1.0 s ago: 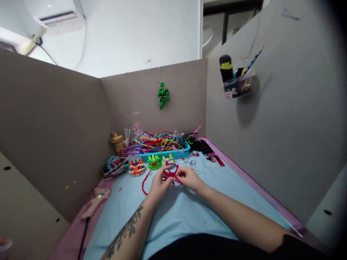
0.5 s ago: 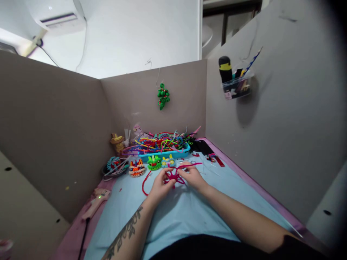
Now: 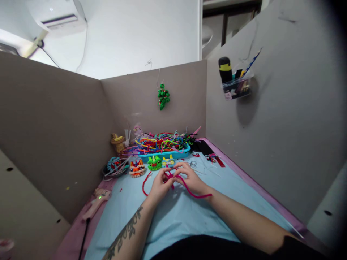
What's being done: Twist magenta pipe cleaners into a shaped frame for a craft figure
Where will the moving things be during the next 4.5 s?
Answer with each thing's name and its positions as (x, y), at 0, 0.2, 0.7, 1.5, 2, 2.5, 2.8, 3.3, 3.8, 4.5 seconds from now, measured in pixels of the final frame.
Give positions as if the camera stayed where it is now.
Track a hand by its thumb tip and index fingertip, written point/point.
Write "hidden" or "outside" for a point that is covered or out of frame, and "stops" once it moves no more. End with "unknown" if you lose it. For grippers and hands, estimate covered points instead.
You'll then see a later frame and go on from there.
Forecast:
right hand: (174, 178)/(174, 177) (176, 174)/(176, 175) (176, 174)/(178, 177) (178, 170)/(179, 172) (177, 171)/(178, 173) (177, 172)/(177, 174) (177, 170)/(178, 174) (177, 172)/(177, 174) (176, 174)/(178, 181) (178, 179)/(176, 181)

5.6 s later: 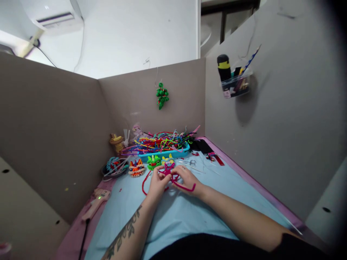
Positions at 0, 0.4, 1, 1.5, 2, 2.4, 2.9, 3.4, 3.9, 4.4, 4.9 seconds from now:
magenta pipe cleaner frame: (168, 173) (170, 174) (171, 174) (171, 174) (174, 176) (174, 177) (174, 179) (178, 170) (172, 173) stops
left hand: (172, 174)/(165, 169) (173, 175)/(167, 169) (176, 178)/(169, 170) (175, 177)/(168, 170) (178, 180)/(171, 172) (178, 180)/(171, 172) (178, 183)/(173, 172) (168, 173)/(165, 167) (175, 177)/(168, 166) stops
right hand: (172, 185)/(171, 175) (174, 178)/(173, 177) (175, 174)/(178, 178) (176, 173)/(177, 174) (177, 173)/(177, 170) (176, 174)/(176, 174) (175, 176)/(178, 177) (181, 164)/(183, 169) (175, 171)/(178, 175) (178, 168)/(188, 172) (177, 172)/(175, 173)

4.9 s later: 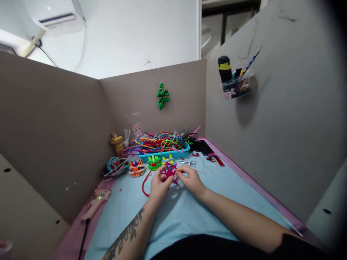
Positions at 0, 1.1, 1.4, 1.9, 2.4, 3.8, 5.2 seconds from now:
magenta pipe cleaner frame: (170, 173) (170, 174) (170, 174) (170, 174) (170, 174) (172, 174) (177, 170)
left hand: (174, 176)/(167, 167) (174, 176)/(167, 167) (173, 176)/(167, 167) (175, 178)/(169, 169) (174, 176)/(168, 168) (175, 179)/(170, 169) (166, 173)/(164, 167)
right hand: (177, 172)/(176, 174) (178, 181)/(175, 180) (178, 178)/(173, 175) (177, 177)/(173, 176) (177, 177)/(172, 175) (176, 175)/(179, 178) (181, 165)/(182, 171)

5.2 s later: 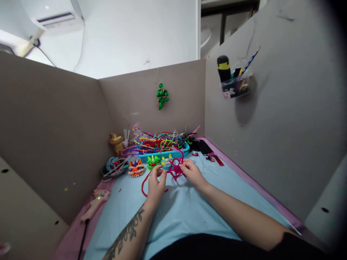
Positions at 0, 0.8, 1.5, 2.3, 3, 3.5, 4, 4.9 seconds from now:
magenta pipe cleaner frame: (177, 170) (171, 172) (170, 173) (170, 173) (170, 173) (170, 173) (170, 173) (172, 175)
left hand: (166, 172)/(164, 167) (174, 176)/(167, 166) (173, 175)/(165, 167) (174, 176)/(167, 167) (173, 176)/(167, 168) (173, 176)/(166, 168) (172, 176)/(166, 168) (172, 180)/(170, 170)
right hand: (180, 165)/(182, 171) (176, 171)/(178, 175) (176, 173)/(176, 173) (178, 176)/(174, 177) (180, 181)/(176, 181) (179, 179)/(176, 176) (177, 179)/(174, 178) (179, 179)/(177, 181)

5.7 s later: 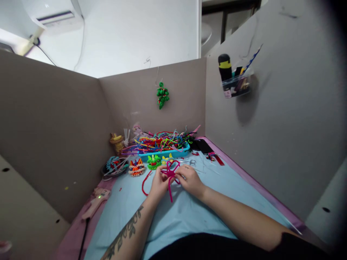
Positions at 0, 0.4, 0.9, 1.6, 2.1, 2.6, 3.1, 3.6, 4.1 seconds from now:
left hand: (175, 177)/(168, 169) (175, 178)/(168, 170) (175, 176)/(168, 169) (177, 181)/(172, 170) (171, 176)/(164, 164) (173, 177)/(165, 163) (174, 176)/(165, 163) (169, 173)/(162, 165) (172, 174)/(164, 165)
right hand: (176, 175)/(174, 177) (177, 174)/(176, 178) (176, 175)/(172, 175) (178, 173)/(179, 176) (177, 170)/(175, 171) (177, 170)/(176, 173) (175, 171)/(176, 175) (176, 174)/(170, 170) (175, 175)/(172, 175)

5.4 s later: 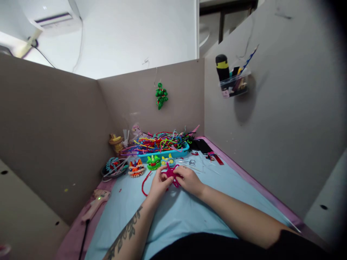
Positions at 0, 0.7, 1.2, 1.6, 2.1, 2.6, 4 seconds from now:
magenta pipe cleaner frame: (170, 173) (171, 174) (170, 174) (170, 174) (171, 173) (172, 174) (176, 169)
left hand: (174, 177)/(168, 168) (174, 180)/(171, 175) (174, 178)/(172, 174) (173, 176)/(171, 174) (174, 176)/(169, 170) (174, 177)/(168, 169) (166, 172)/(161, 164)
right hand: (177, 177)/(173, 176) (178, 178)/(175, 178) (176, 176)/(174, 178) (176, 177)/(173, 178) (173, 177)/(176, 180) (174, 176)/(178, 177) (179, 165)/(179, 167)

